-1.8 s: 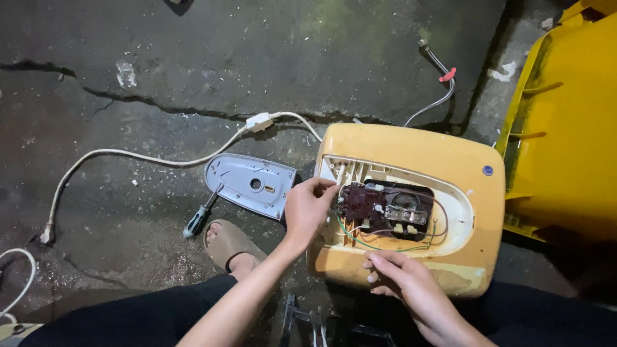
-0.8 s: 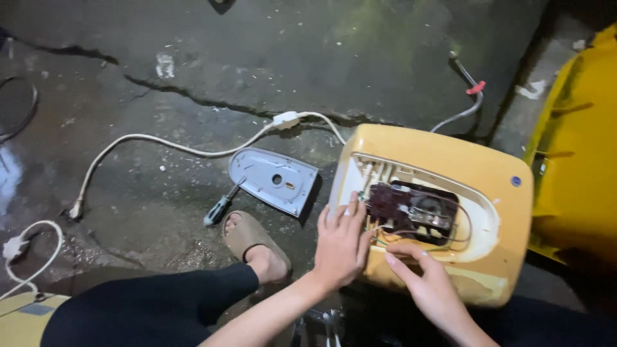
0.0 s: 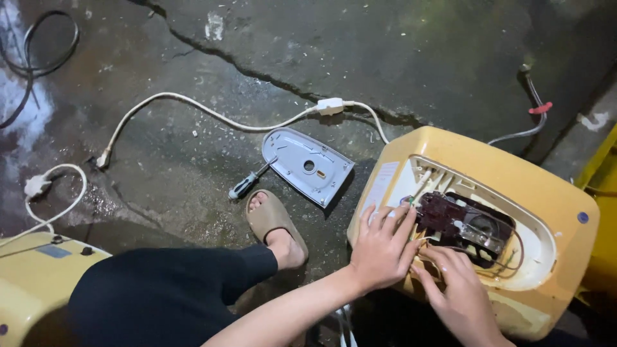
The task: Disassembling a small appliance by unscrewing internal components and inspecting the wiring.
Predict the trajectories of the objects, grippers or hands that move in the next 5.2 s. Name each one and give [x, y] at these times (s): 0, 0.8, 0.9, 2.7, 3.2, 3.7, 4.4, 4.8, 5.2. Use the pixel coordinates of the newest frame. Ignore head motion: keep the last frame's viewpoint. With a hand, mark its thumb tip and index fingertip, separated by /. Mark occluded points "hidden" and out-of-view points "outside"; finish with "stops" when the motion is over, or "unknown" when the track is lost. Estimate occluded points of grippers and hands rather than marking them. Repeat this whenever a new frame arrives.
left hand: [418, 241]/[411, 208] [341, 246]/[329, 235] [324, 232]/[314, 221] [247, 201]/[236, 189] [307, 190]/[305, 180] [317, 194]/[312, 192] [308, 185]/[306, 181] [313, 196]/[317, 186] [309, 188]/[310, 181]
right hand: [417, 274]/[422, 253] [402, 279]/[421, 239] [403, 278]/[422, 240] unknown

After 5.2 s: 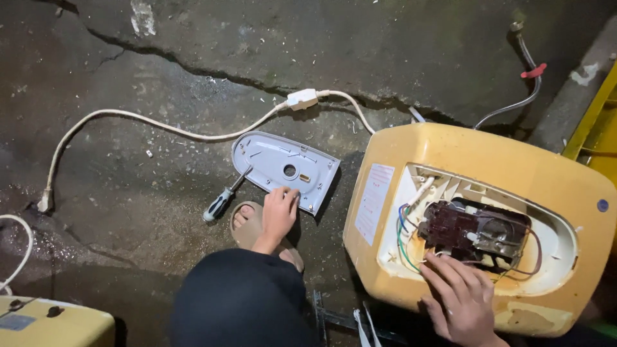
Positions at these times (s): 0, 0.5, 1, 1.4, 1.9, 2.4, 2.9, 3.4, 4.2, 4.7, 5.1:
left hand: [297, 201]/[296, 193] [289, 198]/[288, 190] [273, 189]/[265, 180] [273, 186]/[271, 186] [282, 186]/[279, 183] [319, 188]/[324, 177] [318, 186]/[323, 176] [305, 154]/[308, 152] [346, 192]/[344, 189] [435, 218]/[430, 198] [436, 216]/[434, 192]
right hand: [420, 295]/[424, 264] [423, 297]/[426, 267] [425, 298]/[428, 267] [424, 299]/[428, 268] [423, 298]/[427, 269] [421, 300]/[427, 265] [416, 294]/[422, 260] [420, 293]/[430, 266] [421, 288]/[432, 262] [441, 295]/[454, 272] [441, 292]/[452, 268]

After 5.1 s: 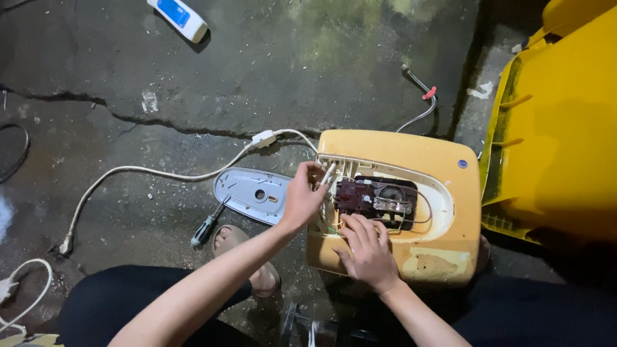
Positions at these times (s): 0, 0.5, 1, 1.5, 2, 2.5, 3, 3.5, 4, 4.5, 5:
left hand: [321, 188]/[317, 173] [323, 177]/[318, 162] [326, 184]/[322, 179] [329, 177]/[319, 177] [330, 181]/[333, 164] [331, 175]/[331, 169] [329, 179]/[333, 164] [330, 180]/[335, 170] [264, 220]/[263, 215] [277, 206]/[280, 202] [276, 207]/[276, 202]
right hand: [333, 244]/[342, 226] [332, 246]/[340, 229] [332, 244]/[343, 228] [334, 242]/[344, 228] [336, 240]/[344, 226] [334, 241]/[343, 227] [336, 235]/[341, 212] [319, 196]/[330, 178] [315, 199]/[323, 178] [329, 204]/[327, 171] [362, 192]/[369, 173]

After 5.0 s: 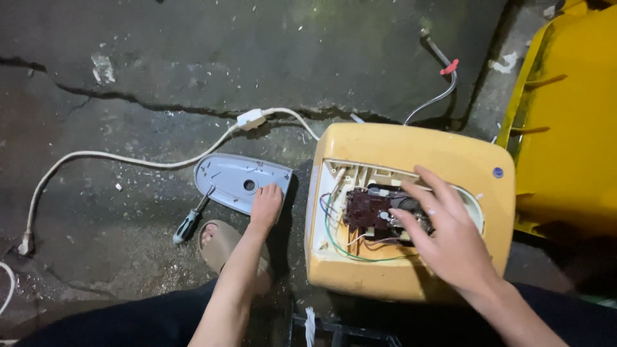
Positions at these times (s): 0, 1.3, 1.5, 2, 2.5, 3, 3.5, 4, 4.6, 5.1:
left hand: [277, 196]/[277, 191] [393, 232]/[397, 220] [407, 240]/[407, 219] [339, 209]/[340, 197] [340, 195]/[339, 194] [341, 197]/[338, 198] [344, 198]/[338, 198] [345, 196]/[339, 197] [349, 202]/[351, 201] [334, 214]/[337, 212]
right hand: [398, 215]/[406, 187] [403, 221]/[387, 206] [410, 220]/[397, 214] [415, 192]/[404, 195] [414, 183]/[405, 189] [418, 184]/[410, 193] [416, 185]/[408, 193] [410, 194]/[409, 193] stops

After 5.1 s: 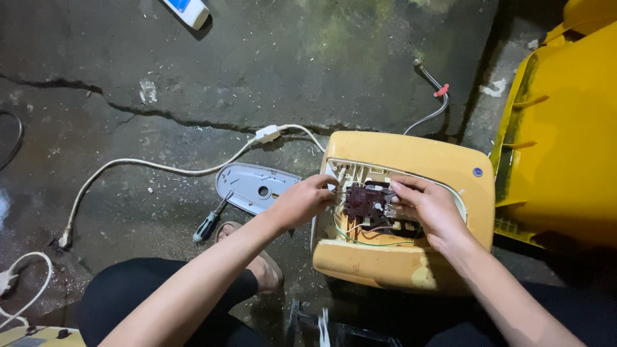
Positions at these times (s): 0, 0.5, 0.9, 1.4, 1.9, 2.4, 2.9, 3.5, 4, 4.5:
left hand: [330, 203]/[332, 202] [335, 206]/[335, 204] [340, 207]/[338, 204] [317, 179]/[309, 168] [327, 203]/[332, 196] [329, 198]/[332, 197] [331, 201]/[334, 200] [330, 205]/[335, 200] [335, 203]/[336, 199] [335, 209]/[337, 203]

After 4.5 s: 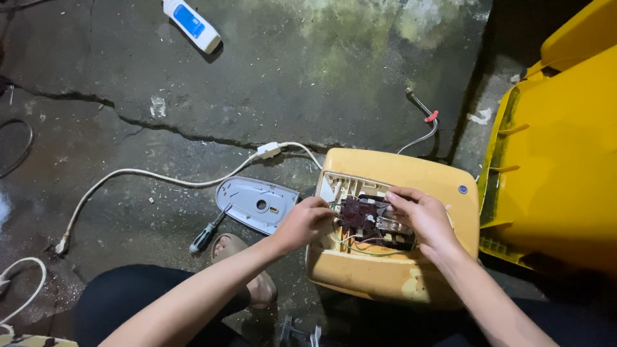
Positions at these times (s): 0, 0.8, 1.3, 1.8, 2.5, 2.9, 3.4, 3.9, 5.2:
screwdriver with teal and black handle: [211, 227] [211, 227] [211, 227] [211, 227] [205, 225] [207, 225] [254, 189] [313, 190] [307, 193]
white power cord with inline breaker: [191, 185] [173, 203] [159, 187] [180, 183] [184, 177] stops
left hand: [330, 222]/[333, 216] [168, 200]/[162, 217] [147, 176]/[147, 179] [176, 165]/[169, 164] [202, 235]/[191, 229] [207, 231]/[202, 227] [264, 209]/[255, 195] [323, 209]/[315, 205] [325, 210]/[315, 208]
right hand: [387, 196]/[391, 192] [461, 227]/[455, 223] unknown

